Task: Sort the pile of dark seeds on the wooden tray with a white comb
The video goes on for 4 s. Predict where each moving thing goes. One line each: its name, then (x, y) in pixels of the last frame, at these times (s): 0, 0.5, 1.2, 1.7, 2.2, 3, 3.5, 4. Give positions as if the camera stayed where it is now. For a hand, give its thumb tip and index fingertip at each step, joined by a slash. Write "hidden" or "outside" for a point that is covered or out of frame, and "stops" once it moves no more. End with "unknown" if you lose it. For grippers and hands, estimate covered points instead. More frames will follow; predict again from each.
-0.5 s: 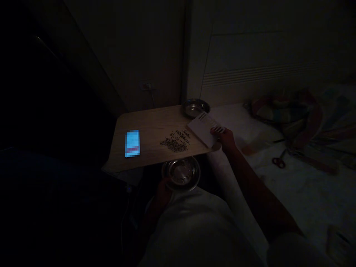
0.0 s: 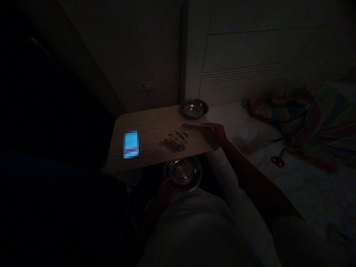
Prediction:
white comb: (198, 129) (204, 138) (206, 141) (207, 145) (207, 152) stops
steel bowl: (184, 171) (188, 169) (192, 169) (192, 168) (191, 169) (190, 169) stops
right hand: (206, 128)/(202, 126) (215, 139)/(208, 135) (217, 141)/(211, 139) (215, 148)/(210, 145) (216, 155)/(211, 152) stops

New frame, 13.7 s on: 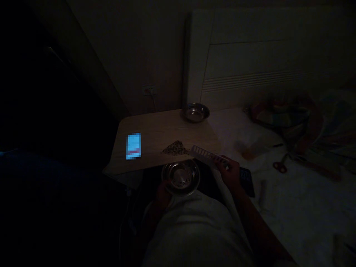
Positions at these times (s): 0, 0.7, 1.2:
white comb: (209, 157) (200, 160) (208, 150)
right hand: (215, 161)/(212, 160) (207, 164)/(206, 162) (215, 154)/(213, 152)

